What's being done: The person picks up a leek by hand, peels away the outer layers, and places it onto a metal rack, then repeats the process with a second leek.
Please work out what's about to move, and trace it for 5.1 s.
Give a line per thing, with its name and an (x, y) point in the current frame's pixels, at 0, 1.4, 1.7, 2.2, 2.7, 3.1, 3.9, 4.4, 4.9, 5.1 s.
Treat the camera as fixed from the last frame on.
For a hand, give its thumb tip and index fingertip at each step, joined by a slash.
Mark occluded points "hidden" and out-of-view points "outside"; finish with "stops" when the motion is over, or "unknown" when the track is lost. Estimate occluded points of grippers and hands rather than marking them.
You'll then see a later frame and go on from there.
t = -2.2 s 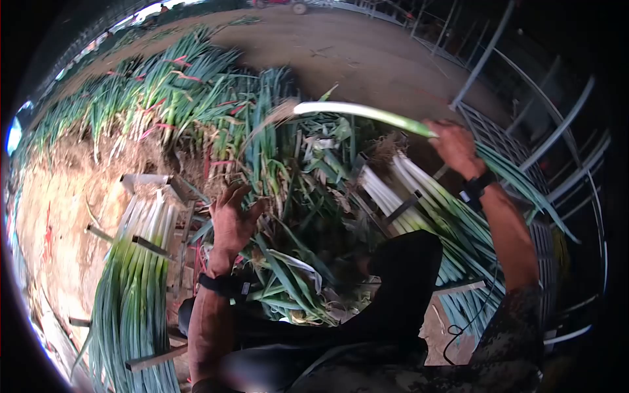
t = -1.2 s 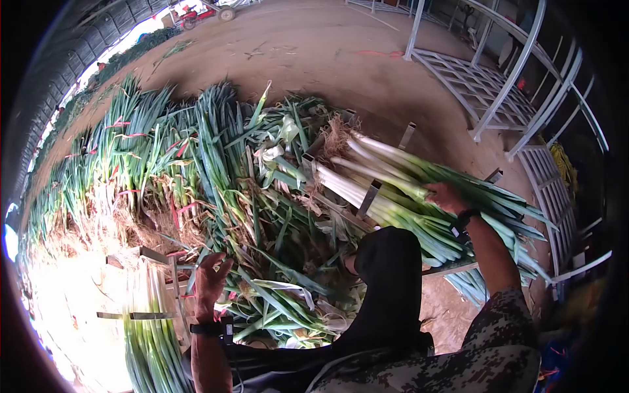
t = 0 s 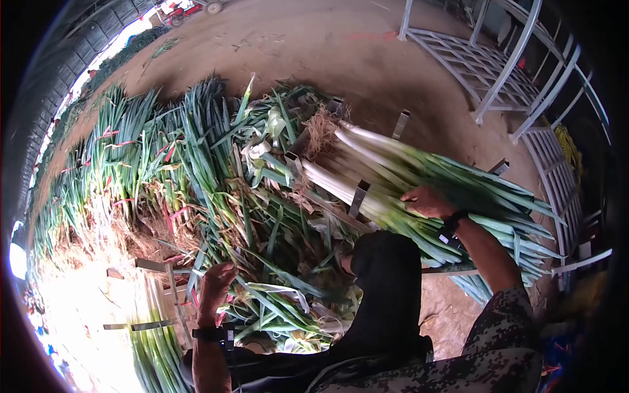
large leek with broad green leaves: hidden (163, 207) (163, 207) (163, 207) (181, 206) (163, 202) (123, 226) (101, 237) (109, 305) (78, 301)
unpeeled leek with dry brown skin: hidden hidden hidden hidden hidden hidden (185, 206) (208, 184) hidden hidden
left hand: (237, 271)/(232, 266) (238, 268)/(237, 270) (257, 277)/(250, 274) (265, 280)/(250, 271) (245, 236)/(243, 236) (243, 229)/(245, 234) (164, 239)/(177, 235) (126, 270)/(140, 260) (187, 291)/(183, 276) (190, 307)/(199, 298)
right hand: (411, 208)/(404, 199) (221, 232)/(215, 229) (218, 238)/(215, 237) (214, 243)/(211, 242) (228, 232)/(223, 231) (224, 233)/(218, 232) (208, 238)/(212, 236) (218, 239)/(226, 243) (198, 233)/(197, 232) (193, 221)/(197, 225)

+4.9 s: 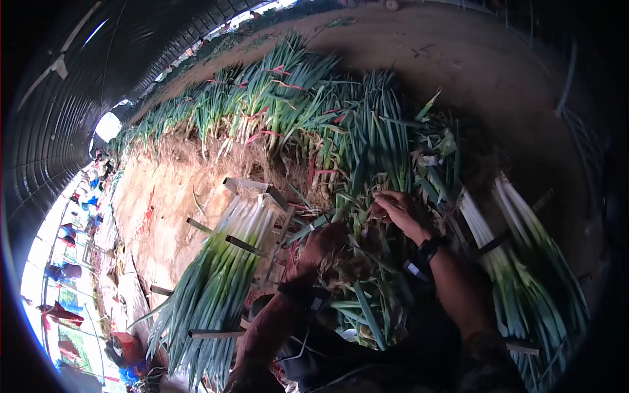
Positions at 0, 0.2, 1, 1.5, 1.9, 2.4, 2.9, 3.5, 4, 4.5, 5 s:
large leek with broad green leaves: (341, 208) (357, 185) (393, 187) (409, 188) (399, 196) (419, 192) (391, 196) (395, 199) (401, 196) (396, 204) (387, 203)
left hand: (342, 239)/(343, 225) (349, 253)/(354, 251) (353, 221)/(360, 216) (371, 247)/(365, 236) (376, 215)/(371, 210) (360, 271)/(359, 264) (369, 255)/(366, 254) (380, 237)/(373, 231) (381, 304)/(382, 301) (376, 230)/(381, 230) (369, 238)/(374, 239)
right hand: (378, 198)/(374, 197) (380, 186)/(376, 191) (391, 175)/(388, 167) (405, 166)/(399, 162) (391, 180)/(386, 175) (416, 160)/(404, 162) (400, 167)/(376, 167) (395, 172)/(378, 169) (401, 166)/(388, 166) (388, 180)/(374, 177) (386, 176)/(369, 179)

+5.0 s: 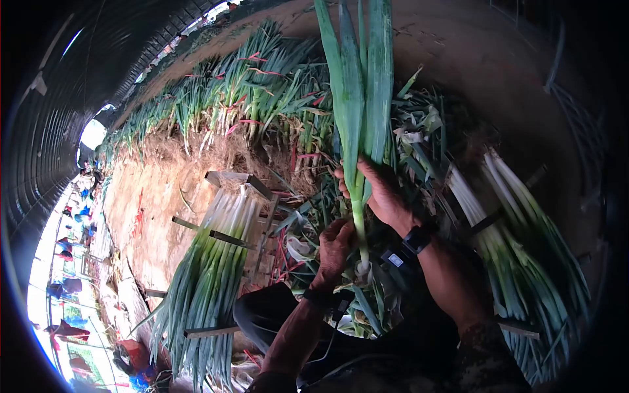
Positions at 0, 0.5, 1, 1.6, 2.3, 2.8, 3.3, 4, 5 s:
large leek with broad green leaves: (356, 189) (352, 189) (297, 186) (250, 189) (252, 191) (245, 189) (253, 184) (237, 192) (191, 203)
left hand: (351, 223)/(357, 224) (352, 215)/(351, 205) (297, 194)/(301, 184) (244, 187)/(256, 178) (240, 195)/(244, 180) (239, 195)/(246, 185) (253, 198)/(263, 187) (235, 196)/(244, 192) (185, 205)/(196, 189)
right hand: (360, 157)/(343, 161) (351, 163)/(340, 168) (322, 212)/(321, 207) (340, 290)/(342, 286) (302, 240)/(303, 232) (301, 237)/(305, 229) (305, 239)/(308, 229) (312, 245)/(317, 240) (390, 315)/(391, 309)

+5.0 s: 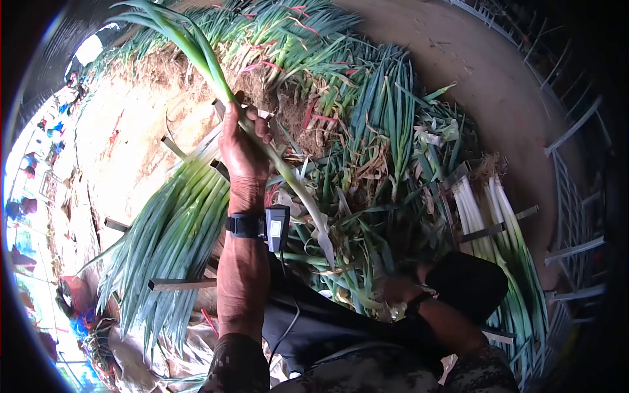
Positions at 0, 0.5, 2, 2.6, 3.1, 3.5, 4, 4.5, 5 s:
large leek with broad green leaves: (234, 108) (247, 123) (218, 143) (205, 146) (216, 142) (228, 127) (235, 129) (218, 133) (216, 136)
left hand: (228, 106)/(245, 94) (226, 113)/(261, 99) (197, 133)/(223, 119) (184, 139)/(205, 127) (192, 133)/(210, 127) (216, 116)/(226, 114) (224, 117)/(233, 120) (196, 123)/(228, 104) (193, 127)/(227, 103)
right hand: (380, 298)/(380, 292) (331, 215)/(333, 191) (362, 258)/(359, 255) (386, 271)/(386, 255) (345, 230)/(349, 210) (359, 227)/(361, 207) (350, 234)/(353, 235) (379, 244)/(374, 234) (348, 236)/(347, 230)

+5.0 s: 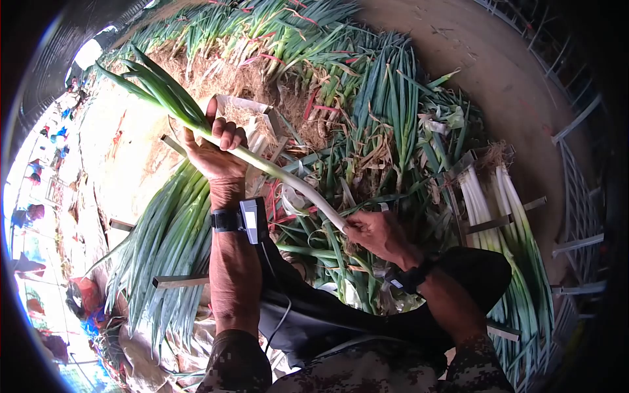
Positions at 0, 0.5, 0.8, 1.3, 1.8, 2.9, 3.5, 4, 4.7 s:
large leek with broad green leaves: (208, 134) (215, 134) (214, 135) (210, 135) (216, 131) (218, 127) (240, 123) (231, 129) (221, 118)
left hand: (185, 127)/(217, 100) (191, 124)/(224, 99) (188, 126)/(221, 98) (186, 125)/(217, 95) (194, 123)/(226, 96) (195, 118)/(224, 98) (228, 114)/(231, 107) (223, 123)/(229, 119) (212, 119)/(240, 104)
right hand: (348, 230)/(347, 224) (352, 228)/(351, 228) (355, 230)/(352, 229) (377, 237)/(379, 231) (345, 228)/(344, 221) (368, 236)/(363, 235) (342, 226)/(345, 210) (351, 218)/(351, 212) (386, 232)/(387, 225)

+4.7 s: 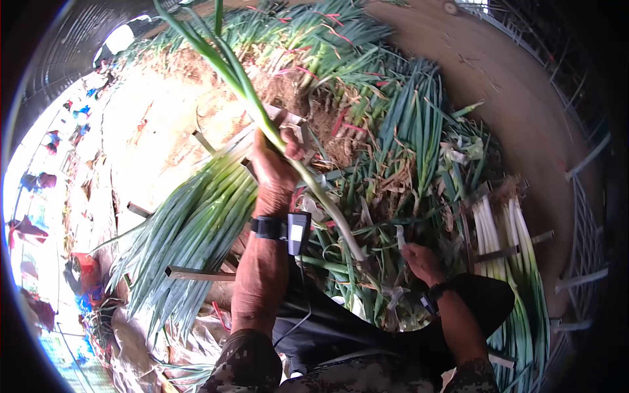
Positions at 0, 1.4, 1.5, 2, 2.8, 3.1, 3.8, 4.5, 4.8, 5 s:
large leek with broad green leaves: (265, 123) (205, 182) (202, 181) (203, 180) hidden hidden hidden hidden hidden hidden
unpeeled leek with dry brown skin: (425, 175) (425, 175) (425, 175) (425, 175) (425, 175) (425, 175) (427, 177) (411, 156) (369, 145) (356, 148)
left hand: (258, 123)/(286, 113) (211, 191)/(208, 189) (210, 193)/(206, 188) (209, 195)/(208, 190) (232, 143)/(233, 135) (330, 129)/(339, 122) (361, 148)/(368, 148) (361, 139)/(365, 137) (363, 139)/(368, 143) (359, 141)/(358, 135)
right hand: (401, 252)/(402, 245) (379, 267)/(380, 270) (378, 269)/(382, 270) (374, 273)/(375, 274) (375, 268)/(375, 272) (387, 242)/(386, 246) (405, 230)/(406, 229) (374, 228)/(372, 222) (357, 267)/(353, 257) (360, 259)/(366, 237)

